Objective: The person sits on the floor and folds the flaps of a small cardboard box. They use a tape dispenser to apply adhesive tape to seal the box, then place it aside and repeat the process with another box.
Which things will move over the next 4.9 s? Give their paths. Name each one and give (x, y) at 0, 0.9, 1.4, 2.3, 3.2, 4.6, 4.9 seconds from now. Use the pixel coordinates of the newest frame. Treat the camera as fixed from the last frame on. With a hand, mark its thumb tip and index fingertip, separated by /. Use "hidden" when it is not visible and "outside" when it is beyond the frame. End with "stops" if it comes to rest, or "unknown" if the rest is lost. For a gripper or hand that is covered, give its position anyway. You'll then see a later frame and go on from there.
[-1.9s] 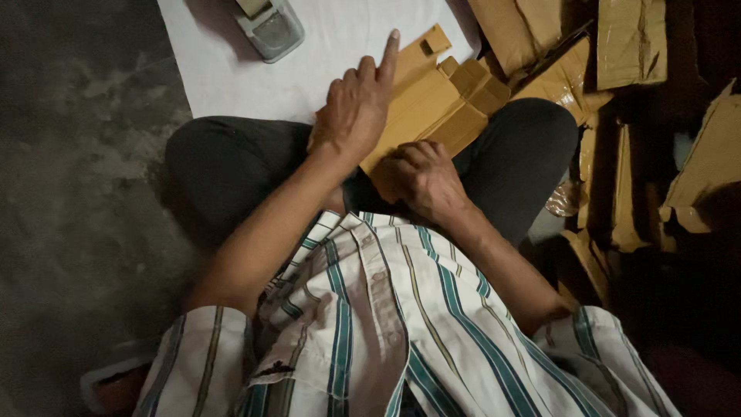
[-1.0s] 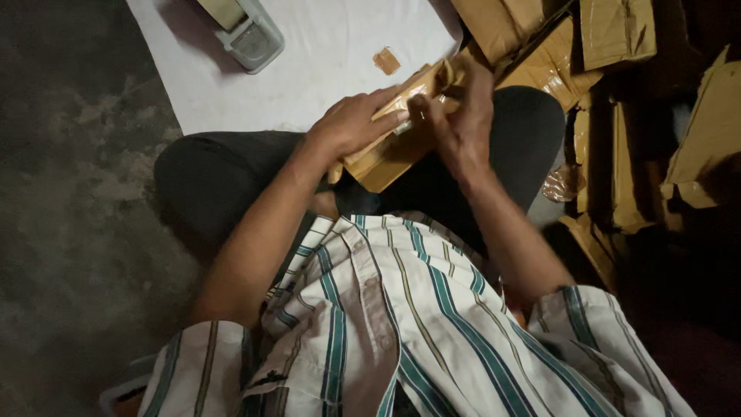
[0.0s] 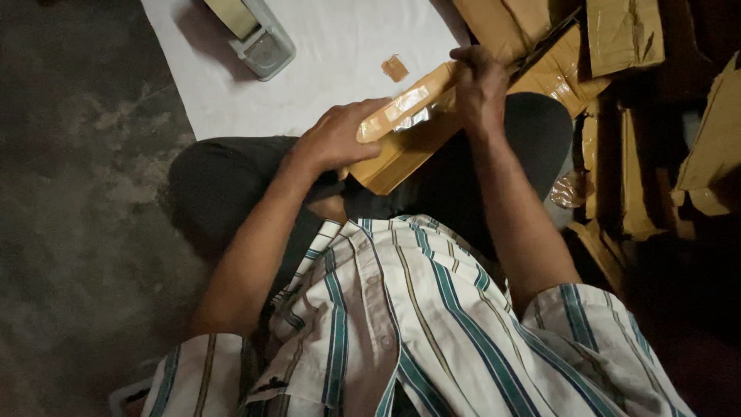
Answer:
small brown cardboard box: (405, 127) (396, 126) (378, 141) (368, 144) (360, 135) (358, 161) (362, 165)
left hand: (378, 149)/(392, 95) (354, 134)/(358, 88) (354, 144)/(360, 116) (352, 182)/(358, 110) (354, 167)/(338, 100) (350, 215)/(333, 116) (361, 182)/(344, 120)
right hand: (463, 64)/(456, 53) (447, 158)/(438, 122) (427, 134)/(429, 125) (405, 123)/(409, 90) (396, 89)/(397, 47) (406, 148)/(402, 122) (407, 150)/(405, 126)

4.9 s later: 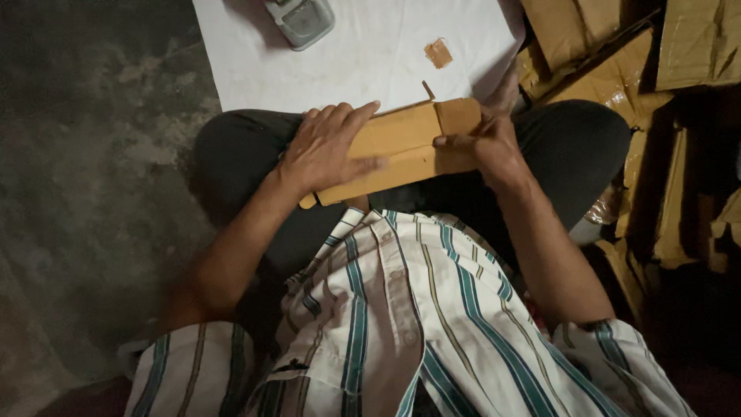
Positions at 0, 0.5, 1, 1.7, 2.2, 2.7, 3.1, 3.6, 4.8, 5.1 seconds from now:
small brown cardboard box: (388, 151) (379, 145) (377, 139) (378, 150) (378, 147) (378, 153) (382, 155) (387, 161) (360, 30) (359, 39)
left hand: (384, 169)/(374, 101) (385, 196)/(368, 102) (375, 189)/(390, 118) (372, 197)/(393, 120) (372, 194)/(371, 111) (372, 200)/(366, 118) (374, 194)/(367, 122) (378, 201)/(380, 126) (377, 84)/outside (365, 90)/outside
right hand: (439, 141)/(438, 114) (434, 140)/(433, 115) (470, 99)/(448, 93) (448, 101)/(464, 83) (453, 99)/(457, 80) (490, 87)/(472, 93) (500, 137)/(461, 138) (467, 142)/(441, 138) (424, 29)/outside outside

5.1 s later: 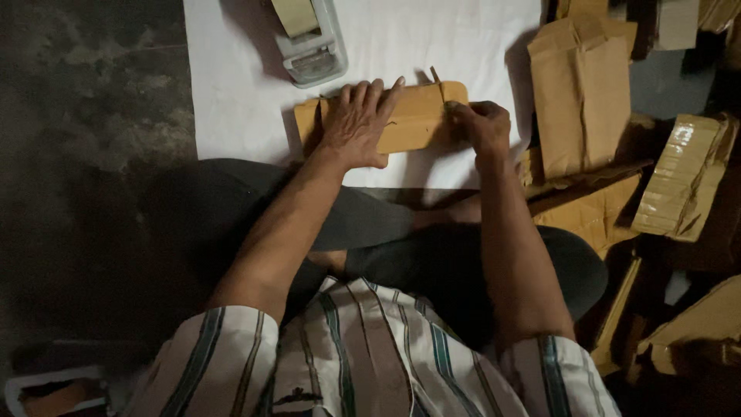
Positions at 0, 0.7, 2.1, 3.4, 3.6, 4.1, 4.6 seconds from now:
left hand: (376, 162)/(398, 79) (374, 165)/(407, 94) (364, 163)/(400, 105) stops
right hand: (459, 101)/(461, 108) (424, 122)/(430, 117) (443, 100)/(444, 90) (470, 72)/(457, 75) (487, 67)/(476, 64) (475, 70)/(477, 59) (436, 71)/(443, 66)

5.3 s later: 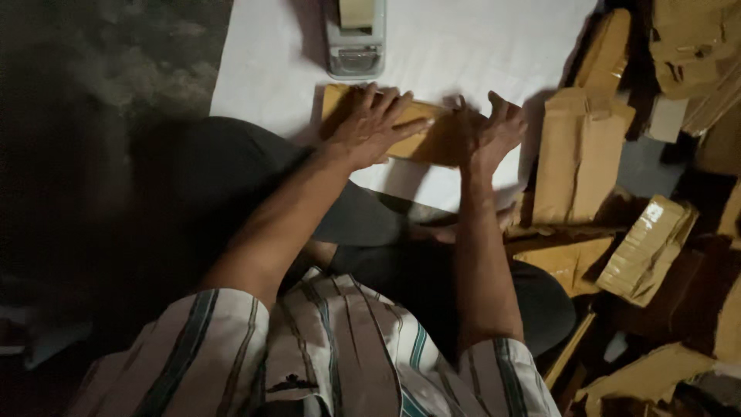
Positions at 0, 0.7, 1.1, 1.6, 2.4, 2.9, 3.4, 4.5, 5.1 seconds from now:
small brown cardboard box: (403, 126) (408, 126) (411, 129) (407, 127) (409, 127) (407, 130) (408, 128) (412, 130) (421, 129)
left hand: (387, 159)/(431, 120) (391, 164)/(431, 118) (414, 117)/(381, 85) (385, 72)/(368, 92) (383, 87)/(372, 92) (393, 103)/(383, 95) (391, 86)/(385, 94) stops
right hand: (461, 103)/(492, 97) (451, 107)/(484, 116) (443, 109)/(480, 118) (447, 107)/(484, 119) (446, 108)/(467, 105) (444, 105)/(445, 105) (439, 106)/(440, 102) (505, 91)/(510, 74) (493, 120)/(492, 134)

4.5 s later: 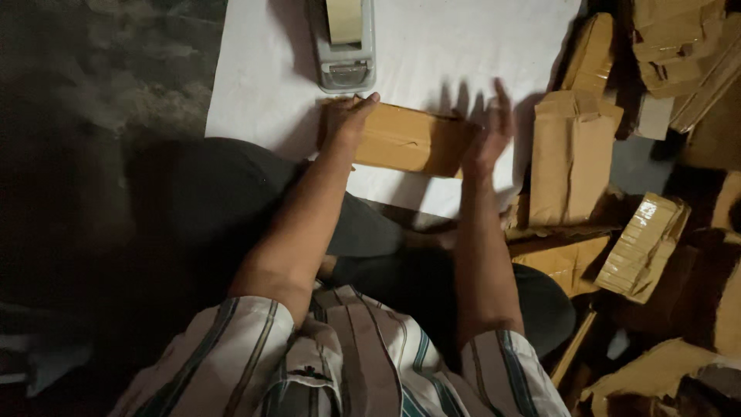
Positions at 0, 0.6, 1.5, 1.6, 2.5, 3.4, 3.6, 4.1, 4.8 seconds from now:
strip of clear tape: hidden hidden hidden hidden (359, 81) (414, 115) (415, 116) (410, 109) hidden
left hand: (381, 96)/(373, 104) (384, 99)/(374, 105) (378, 82)/(368, 80) (368, 76)/(368, 61) (380, 86)/(372, 90) (395, 104)/(393, 105) (399, 108)/(398, 113) (400, 104)/(398, 113) (397, 101)/(396, 109)
right hand: (491, 100)/(496, 84) (481, 128)/(481, 141) (382, 45)/(399, 48) (358, 50)/(374, 58) (362, 79)/(368, 89) (428, 122)/(433, 123) (427, 112)/(431, 111) (410, 105)/(415, 102) (407, 114)/(399, 103)

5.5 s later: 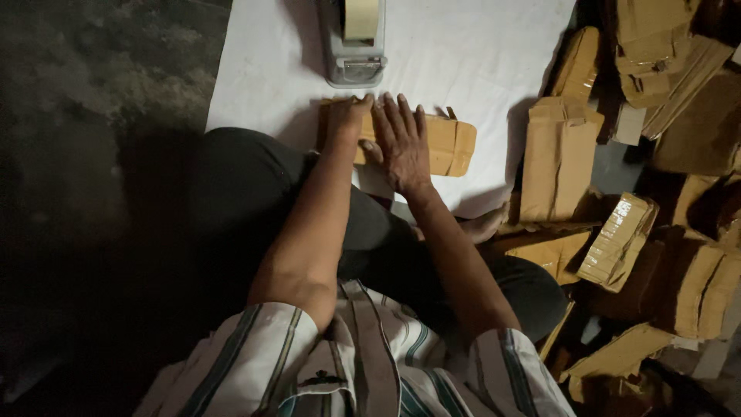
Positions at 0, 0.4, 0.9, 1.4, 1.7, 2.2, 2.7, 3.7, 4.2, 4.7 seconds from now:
small brown cardboard box: (399, 138) (400, 137) (405, 160) (405, 147) (405, 146) (439, 142) (439, 63) stops
left hand: (375, 92)/(366, 98) (381, 98)/(371, 97) (400, 120)/(387, 114) (378, 105)/(365, 117) (375, 103)/(366, 118) (399, 117)/(380, 113) (399, 124)/(387, 154) (316, 98)/(333, 85) (316, 98)/(336, 91) (317, 85)/(334, 75)
right hand: (368, 138)/(379, 99) (392, 137)/(412, 100) (377, 158)/(391, 122) (475, 148)/(470, 158) (474, 144)/(471, 151) (507, 151)/(500, 158) (408, 155)/(400, 160) (362, 38)/(363, 46) (361, 65)/(365, 72) (356, 74)/(363, 84)

